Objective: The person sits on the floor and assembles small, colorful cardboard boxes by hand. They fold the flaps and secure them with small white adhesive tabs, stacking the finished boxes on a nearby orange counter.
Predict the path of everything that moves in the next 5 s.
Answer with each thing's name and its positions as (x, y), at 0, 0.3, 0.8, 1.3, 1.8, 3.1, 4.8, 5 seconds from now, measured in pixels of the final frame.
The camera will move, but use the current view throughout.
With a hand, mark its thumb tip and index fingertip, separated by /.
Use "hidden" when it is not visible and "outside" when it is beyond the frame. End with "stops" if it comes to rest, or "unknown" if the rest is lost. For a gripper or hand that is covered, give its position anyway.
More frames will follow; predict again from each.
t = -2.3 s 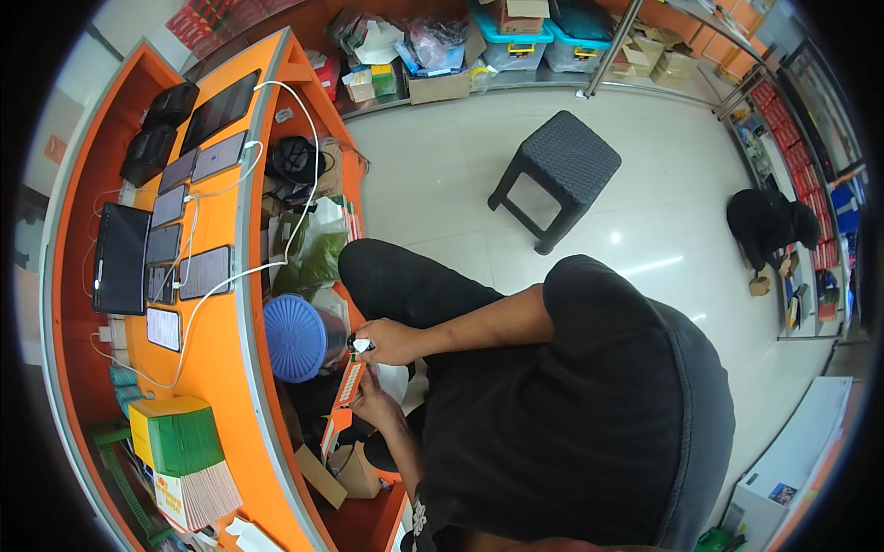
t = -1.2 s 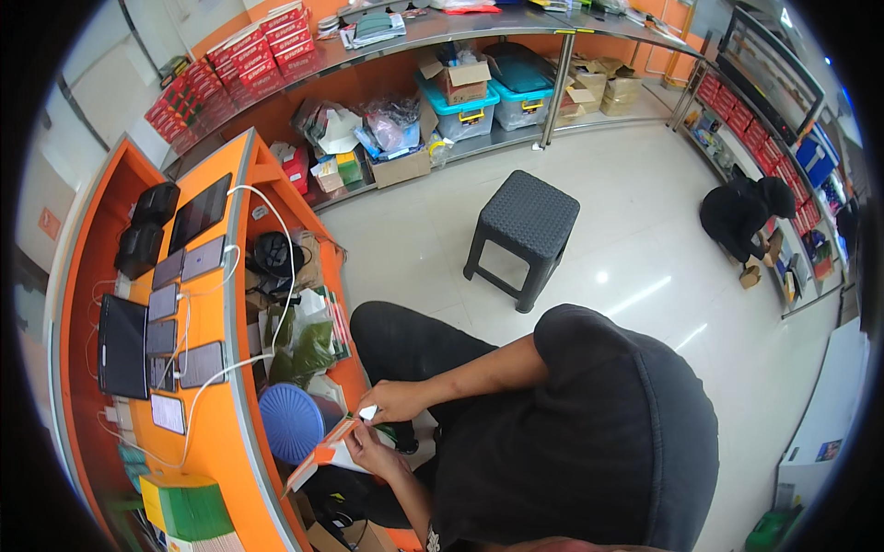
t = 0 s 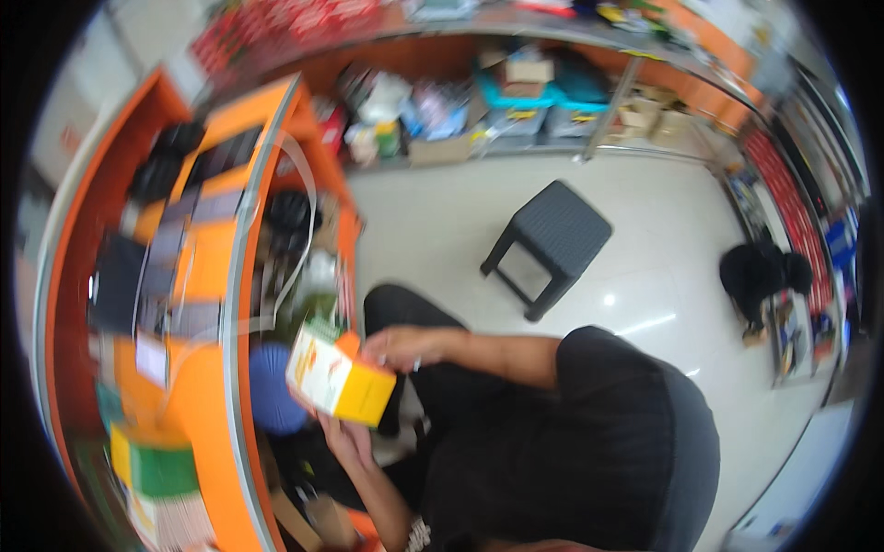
yellow, green and orange cardboard food box: (338, 375) (365, 375) (410, 409) (413, 426) (398, 440) (407, 458) (338, 399) (335, 401)
small white stapler: (416, 363) (408, 346) hidden hidden hidden hidden (382, 381) (376, 370)
left hand: (331, 407)/(320, 385) (358, 429)/(345, 429) (382, 413)/(374, 402) (397, 434)/(389, 432) (363, 442)/(361, 440) (381, 440)/(378, 433) (341, 393)/(342, 383) (334, 386)/(335, 375)
right hand: (365, 354)/(362, 363) (395, 367)/(390, 364) (419, 393)/(410, 393) (403, 406)/(395, 409) (388, 429)/(381, 422) (403, 438)/(389, 422) (385, 398)/(370, 378) (373, 383)/(362, 365)

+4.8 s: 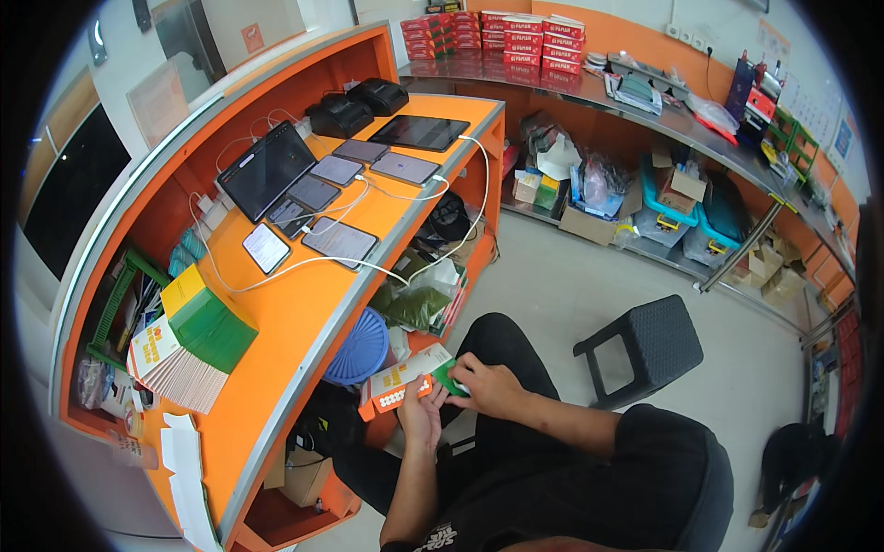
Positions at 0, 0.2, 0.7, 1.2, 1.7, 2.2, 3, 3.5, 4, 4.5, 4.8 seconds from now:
yellow, green and orange cardboard food box: (412, 381) (410, 381) (406, 363) (450, 414) (449, 391) (453, 383) (454, 403) (444, 416) (439, 416) (440, 402) (466, 424)
small white stapler: (460, 385) (463, 372) (463, 362) (462, 387) (486, 344) (485, 346) (459, 370) (455, 366) (456, 374) (451, 359) (428, 376)
left hand: (418, 377)/(422, 371) (418, 368)/(422, 361) (445, 380)/(436, 369) (467, 411)/(459, 404) (388, 379)/(391, 369) (419, 374)/(428, 369) (415, 379)/(411, 369) (423, 382)/(422, 376) (422, 384)/(417, 377) (463, 432)/(464, 412) (463, 425)/(458, 395)
right hand: (454, 401)/(452, 378) (454, 382)/(454, 362) (441, 377)/(438, 352) (448, 395)/(451, 387) (466, 349)/(464, 349) (466, 349)/(473, 341) (443, 371)/(443, 365) (436, 372)/(434, 367) (438, 382)/(431, 370) (435, 365)/(437, 353) (428, 389)/(425, 380)

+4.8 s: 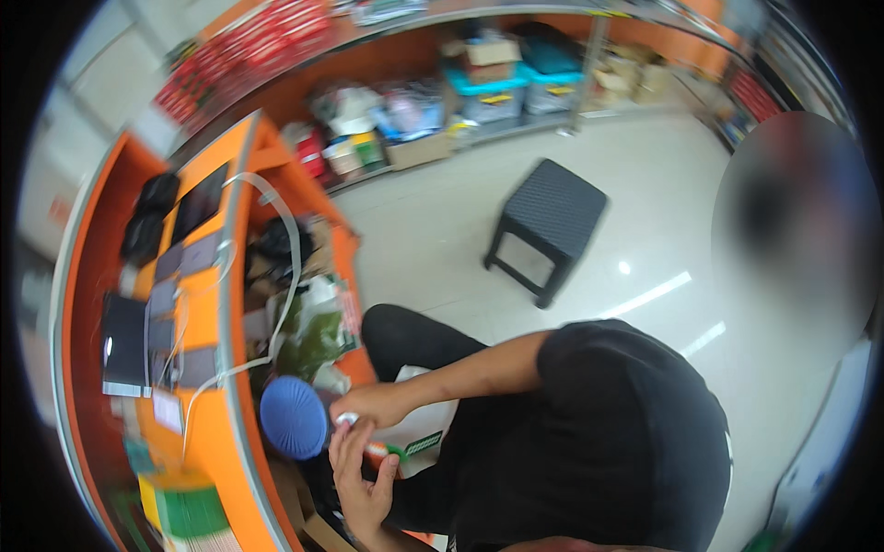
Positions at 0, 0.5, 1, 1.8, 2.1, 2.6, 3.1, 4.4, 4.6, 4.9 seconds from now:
yellow, green and orange cardboard food box: (410, 435) (382, 442) (385, 433) (362, 442) (354, 401) (367, 411) (372, 416) (383, 443) (384, 451) (381, 460)
small white stapler: (347, 420) (357, 420) (355, 406) (357, 428) (359, 439) (359, 447) (356, 454) (360, 384) (352, 386) (333, 406)
left hand: (392, 456)/(368, 433) (317, 443)/(328, 448) (326, 430)/(327, 428) (335, 446)/(340, 443) (341, 453)/(344, 447) (345, 457)/(355, 461) (349, 464)/(349, 457) (316, 430)/(334, 431) (313, 440)/(335, 444) (301, 455)/(324, 450)
right hand: (355, 430)/(346, 425) (364, 442)/(350, 429) (362, 425)/(357, 409) (366, 436)/(354, 425) (367, 447)/(355, 434) (365, 457)/(358, 442) (363, 463)/(355, 451) (342, 399)/(351, 401) (332, 399)/(343, 407) (313, 420)/(325, 422)

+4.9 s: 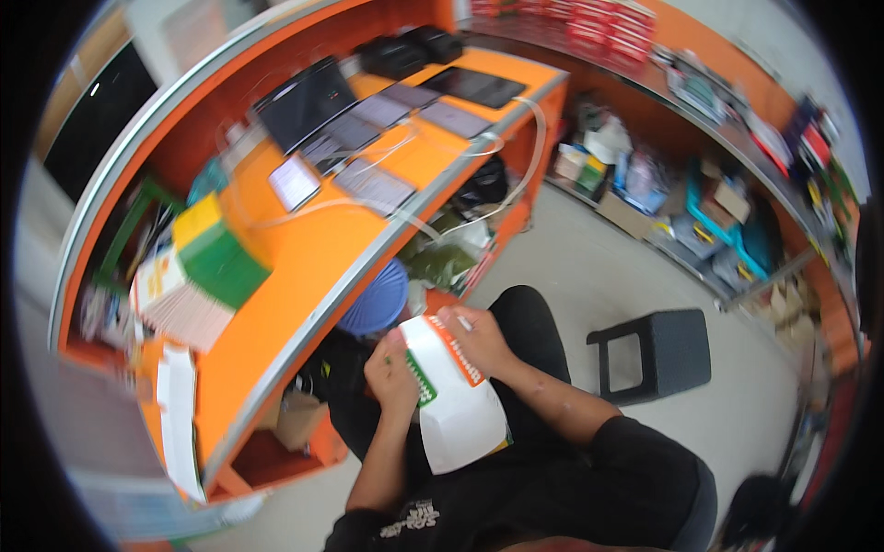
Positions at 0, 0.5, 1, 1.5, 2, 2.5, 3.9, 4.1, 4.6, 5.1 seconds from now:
yellow, green and orange cardboard food box: (453, 393) (412, 395) (315, 369) (287, 367) (190, 204) (197, 222) (204, 231) stops
small white stapler: (464, 323) (442, 319) (423, 395) (348, 337) (219, 154) (217, 174) (237, 188) (227, 134) (219, 161) (245, 218)
left hand: (399, 329)/(416, 343) (344, 368)/(372, 373) (234, 425)/(234, 378) (174, 334)/(212, 310) (139, 228)/(144, 239) (147, 262)/(147, 271) (220, 258)/(199, 226) (219, 255)/(200, 224) (220, 255)/(198, 227) (212, 263)/(190, 237)
right hand: (440, 316)/(440, 325) (436, 303)/(424, 313) (390, 317)/(359, 365) (366, 392)/(292, 312) (234, 187)/(199, 158) (227, 209)/(200, 179) (219, 206)/(218, 191) (203, 157)/(220, 151) (199, 180)/(214, 183) (223, 234)/(229, 220)

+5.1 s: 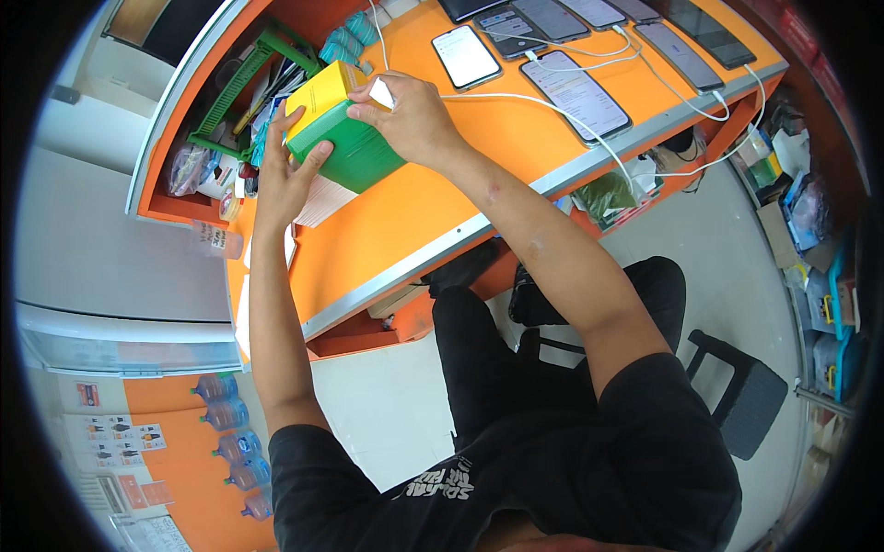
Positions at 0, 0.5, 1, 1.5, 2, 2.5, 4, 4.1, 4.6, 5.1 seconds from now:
small white stapler: (381, 94) (376, 109) (405, 53) (310, 72) (317, 69) hidden (466, 310) hidden hidden hidden
yellow, green and orange cardboard food box: (247, 297) (247, 297) (247, 297) (247, 297) (247, 297) (247, 297) (251, 302) (255, 298) (245, 299) outside
left hand: (329, 142)/(304, 110) (336, 142)/(307, 106) (340, 139)/(305, 105) (290, 115)/(293, 110) (325, 118)/(329, 114) (242, 127)/(246, 116) (268, 334)/(281, 331) (273, 330)/(284, 329) (254, 294)/(258, 294) outside
right hand: (348, 111)/(358, 94) (353, 112)/(359, 97) (364, 60)/(372, 66) (299, 85)/(331, 71) (309, 71)/(333, 57) (532, 230)/(521, 225) (444, 295)/(460, 315) (365, 310)/(377, 321) (312, 305)/(310, 295) (224, 454)/(233, 447)

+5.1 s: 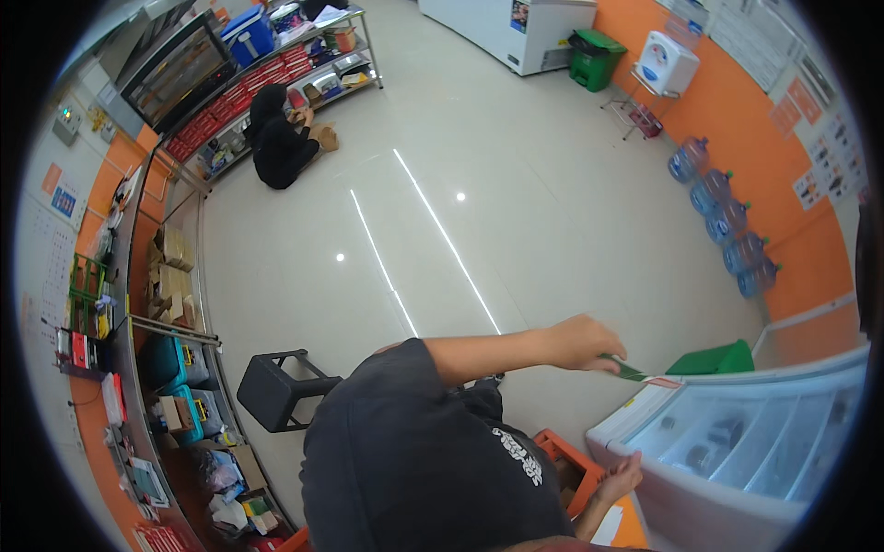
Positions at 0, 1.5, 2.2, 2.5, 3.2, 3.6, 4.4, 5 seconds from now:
small white stapler: hidden (458, 48) (393, 8) outside (391, 3) (412, 18) (418, 23) (417, 25)
yellow, green and orange cardboard food box: (633, 373) (450, 54) (384, 9) outside (382, 3) (403, 20) (409, 24) (408, 26)
white lid of floral rice cooker: hidden hidden hidden outside (280, 9) (280, 9) (281, 14) hidden
left hand: (616, 373)/(617, 360) (443, 58)/(444, 63) (382, 11)/(383, 16) outside/(364, 2) (279, 16)/(269, 20) (286, 15)/(272, 23) (276, 16)/(271, 22) (273, 12)/(267, 17)
right hand: (641, 452)/(620, 472) (450, 52)/(448, 49) (388, 11)/(387, 8) (368, 0)/outside (389, 4)/(390, 3) (409, 21)/(410, 19) (415, 26)/(416, 24) (414, 27)/(416, 26)

